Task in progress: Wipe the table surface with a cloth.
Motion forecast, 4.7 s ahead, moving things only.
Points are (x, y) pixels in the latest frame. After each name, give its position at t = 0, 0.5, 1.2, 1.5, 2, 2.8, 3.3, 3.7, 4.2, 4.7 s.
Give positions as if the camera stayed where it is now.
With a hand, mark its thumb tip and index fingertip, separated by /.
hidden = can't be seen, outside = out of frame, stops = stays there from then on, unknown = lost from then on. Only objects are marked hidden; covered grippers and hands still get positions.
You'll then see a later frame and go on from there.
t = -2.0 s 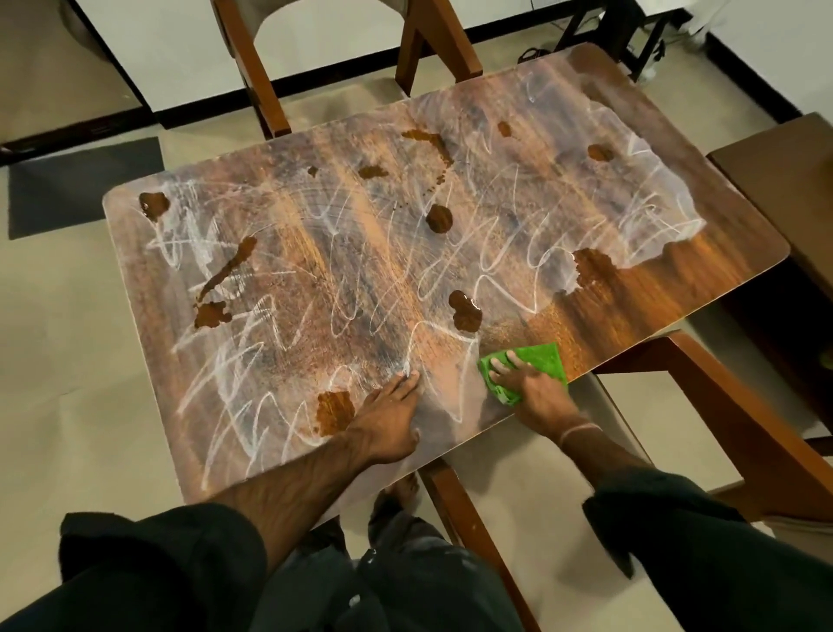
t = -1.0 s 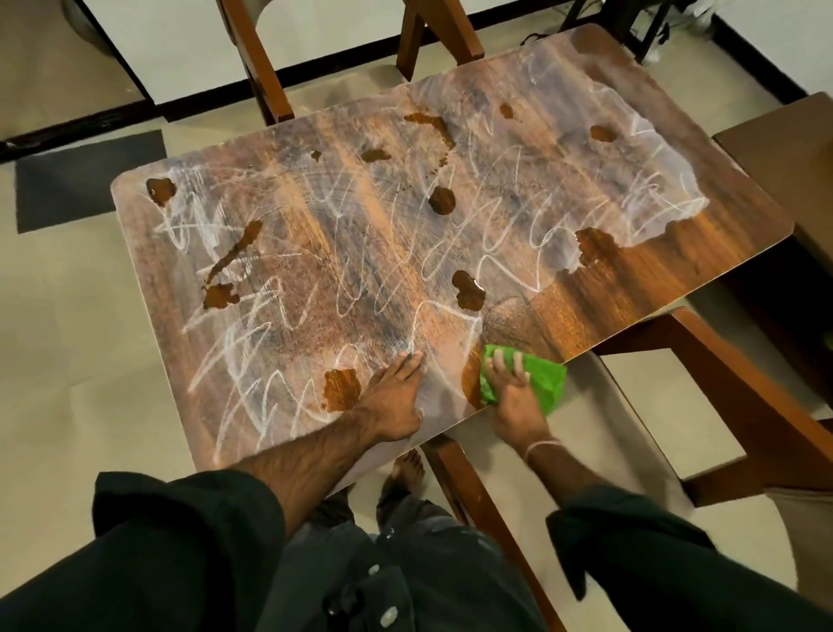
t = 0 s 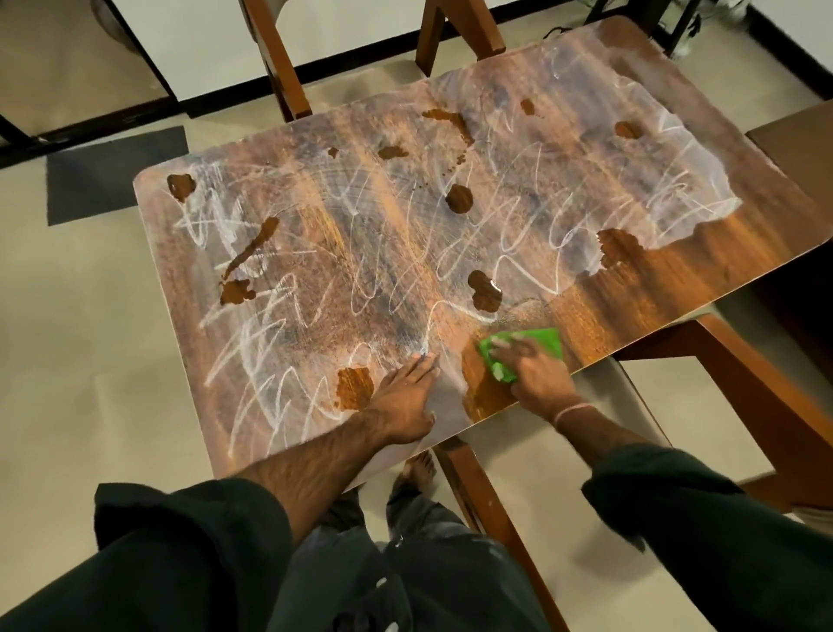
green cloth: (521, 352) (503, 354) (461, 362) (447, 398) (455, 391) (399, 403) (412, 407) (434, 426) (456, 431) (355, 448)
left hand: (431, 411)/(435, 359) (397, 398)/(389, 350) (359, 400)/(339, 350) (359, 401)/(339, 355) (357, 413)/(335, 359) (323, 451)/(291, 400) (294, 471)/(269, 416) (293, 475)/(270, 419) (284, 487)/(263, 427) (268, 500)/(241, 437)
right hand: (520, 376)/(492, 343) (471, 367)/(473, 323) (450, 390)/(434, 348) (445, 430)/(415, 400) (455, 415)/(431, 398) (399, 430)/(366, 411) (411, 443)/(378, 419) (439, 464)/(406, 421) (428, 453)/(431, 405) (337, 486)/(317, 428)

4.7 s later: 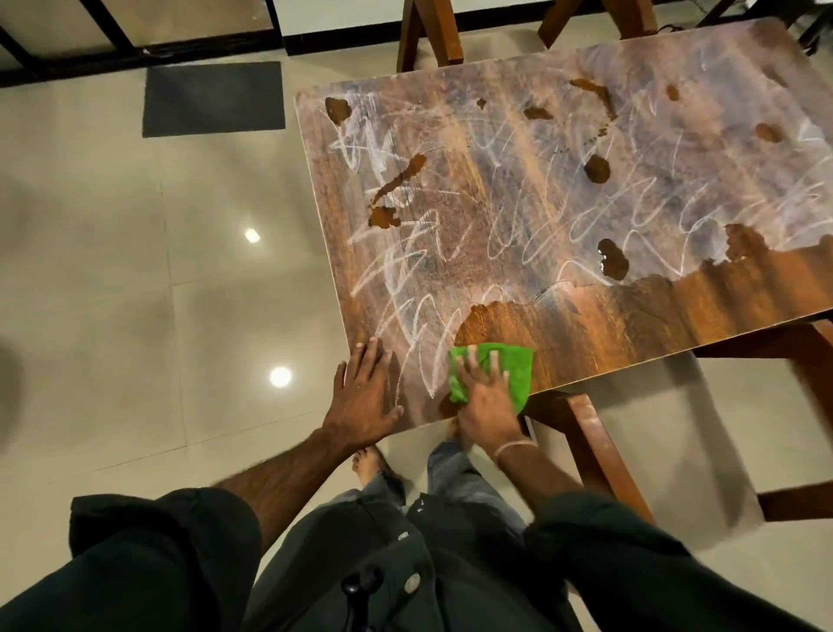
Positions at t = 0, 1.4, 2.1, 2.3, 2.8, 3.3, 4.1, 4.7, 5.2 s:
green cloth: (492, 374) (393, 382) (439, 315) (429, 351) (430, 325) (412, 312) (386, 299) (389, 258) (368, 240)
left hand: (405, 405)/(385, 347) (352, 424)/(343, 352) (367, 384)/(341, 316) (363, 358)/(341, 301) (366, 337)/(342, 284) (335, 307)/(339, 265) (313, 282)/(340, 244) (325, 234)/(357, 196) (342, 207)/(369, 182)
right hand: (471, 404)/(456, 351) (396, 417)/(356, 381) (420, 352)/(415, 304) (435, 365)/(411, 328) (440, 332)/(418, 298) (409, 323)/(406, 282) (380, 307)/(395, 268) (372, 260)/(394, 228) (338, 239)/(354, 214)

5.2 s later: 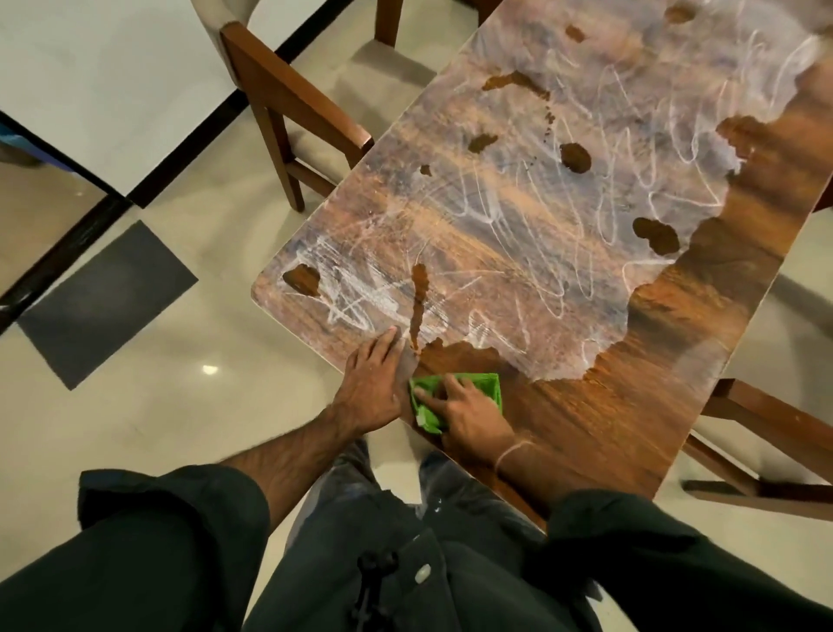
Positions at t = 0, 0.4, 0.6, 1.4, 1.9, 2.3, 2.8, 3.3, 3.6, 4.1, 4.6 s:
green cloth: (456, 399) (438, 392) (467, 400) (429, 362) (435, 359) (433, 357) (419, 357) (400, 375) (419, 372) (410, 380) (405, 373)
left hand: (410, 390)/(399, 334) (382, 383)/(396, 323) (377, 378)/(394, 322) (362, 349)/(388, 300) (367, 347)/(391, 299) (366, 348)/(390, 300) (369, 347)/(390, 301) (368, 348)/(391, 299) (367, 348)/(391, 299) (367, 346)/(392, 298) (360, 350)/(390, 299)
right hand: (429, 422)/(418, 382) (411, 416)/(401, 379) (446, 405)/(444, 375) (420, 376)/(411, 338) (413, 359)/(429, 317) (413, 363)/(419, 322) (387, 365)/(397, 323) (380, 388)/(376, 353) (392, 379)/(396, 339) (393, 393)/(384, 359) (391, 380)/(389, 359)

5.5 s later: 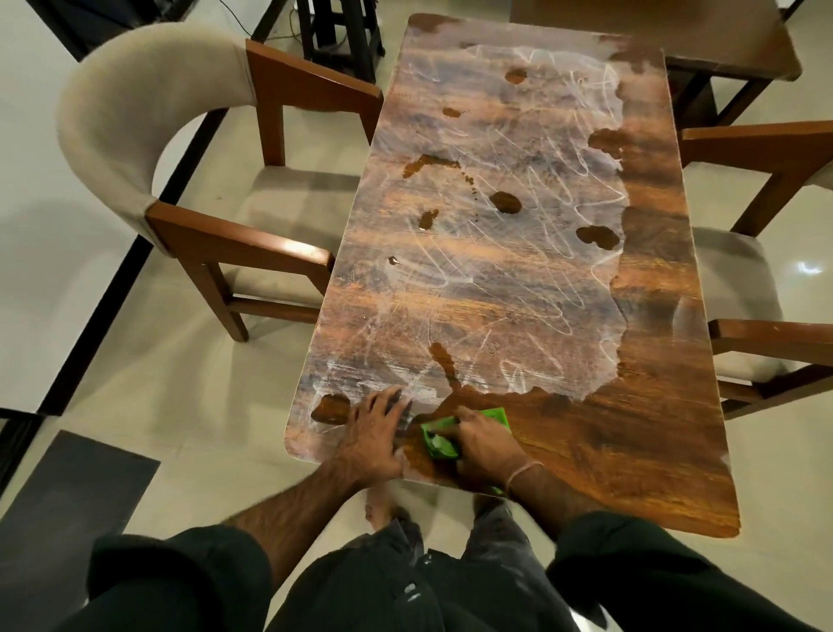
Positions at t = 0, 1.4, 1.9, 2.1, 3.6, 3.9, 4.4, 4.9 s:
green cloth: (462, 434) (447, 430) (440, 448) (418, 456) (378, 430) (375, 418) (346, 432) (344, 429)
left hand: (419, 460)/(408, 392) (380, 454)/(382, 390) (363, 460)/(362, 401) (362, 464)/(348, 404) (318, 464)/(286, 413) (311, 461)/(280, 413) (292, 468)/(284, 401) (278, 456)/(300, 388)
right hand: (448, 452)/(430, 420) (439, 449)/(415, 414) (429, 467)/(408, 444) (401, 479)/(376, 447) (358, 457)/(338, 422) (355, 440)/(340, 409) (331, 456)/(310, 431) (330, 446)/(327, 423)

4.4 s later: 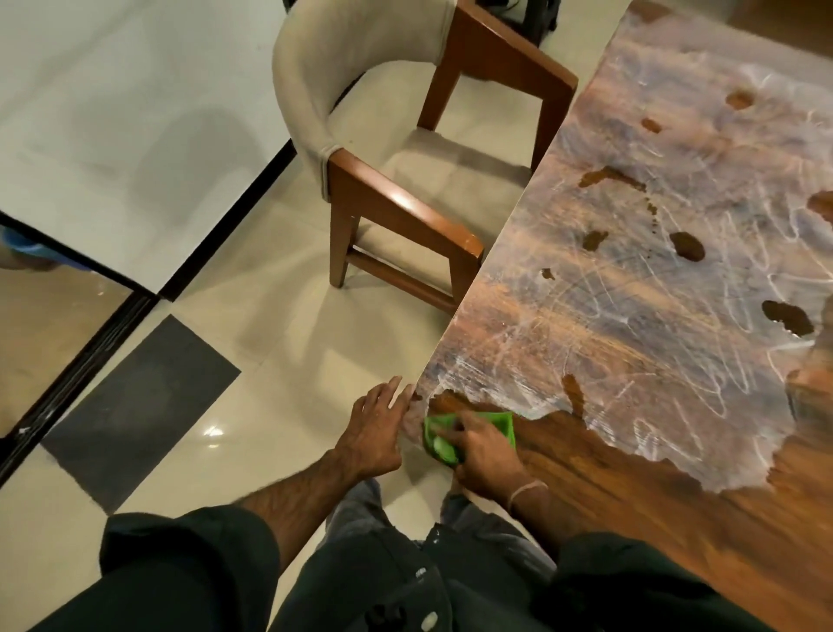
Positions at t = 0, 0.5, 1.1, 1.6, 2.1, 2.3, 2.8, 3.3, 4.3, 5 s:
green cloth: (466, 437) (464, 432) (448, 413) (461, 410) (456, 438) (431, 434) (445, 409) (467, 381) (479, 346) (485, 303)
left hand: (401, 448)/(408, 381) (396, 435)/(429, 376) (416, 370)/(461, 340) (420, 341)/(476, 316) (421, 327)/(483, 318) (429, 322)/(486, 319) (431, 299)/(486, 306) (448, 287)/(503, 292) (472, 283)/(526, 280) (480, 273)/(530, 264)
right hand: (447, 455)/(430, 422) (448, 444)/(446, 420) (410, 420)/(427, 393) (434, 412)/(450, 391) (431, 439)/(445, 425) (402, 430)/(410, 415) (443, 393)/(473, 394) (461, 359)/(494, 356) (470, 343)/(490, 328) (470, 301)/(484, 284)

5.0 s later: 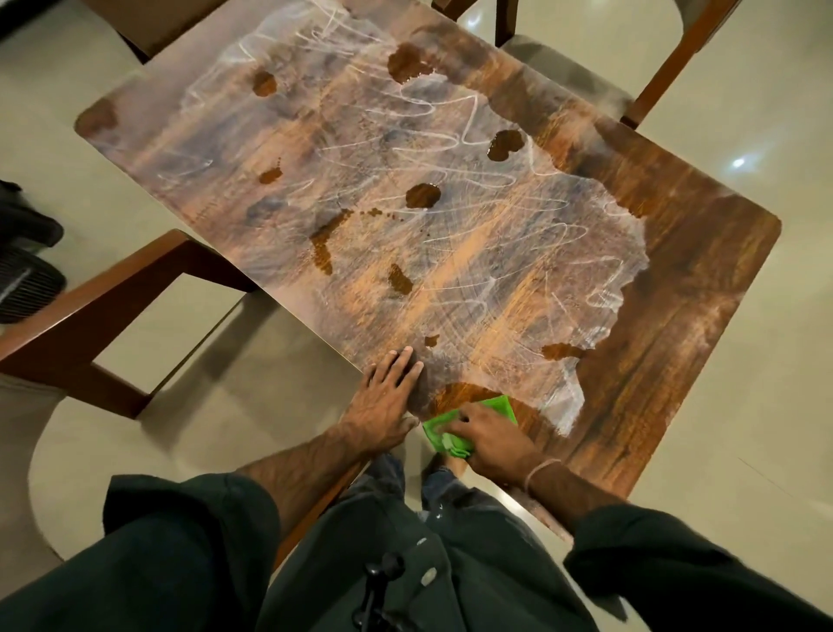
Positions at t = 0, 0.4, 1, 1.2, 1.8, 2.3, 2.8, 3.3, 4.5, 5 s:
green cloth: (466, 426) (454, 413) (454, 377) (429, 395) (423, 360) (390, 353) (373, 355) (374, 336) (335, 308) (341, 292)
left hand: (419, 418)/(419, 358) (412, 410)/(405, 350) (389, 394)/(369, 342) (381, 393)/(359, 341) (364, 400)/(343, 342) (357, 397)/(332, 340) (344, 392)/(318, 334) (324, 385)/(299, 323) (292, 352)/(270, 294) (291, 348)/(266, 291)
right hand: (463, 445)/(439, 420) (446, 434)/(422, 405) (444, 387)/(432, 345) (424, 417)/(394, 387) (418, 376)/(398, 334) (380, 378)/(359, 339) (367, 373)/(340, 342) (375, 346)/(346, 320) (341, 318)/(312, 294) (337, 301)/(319, 265)

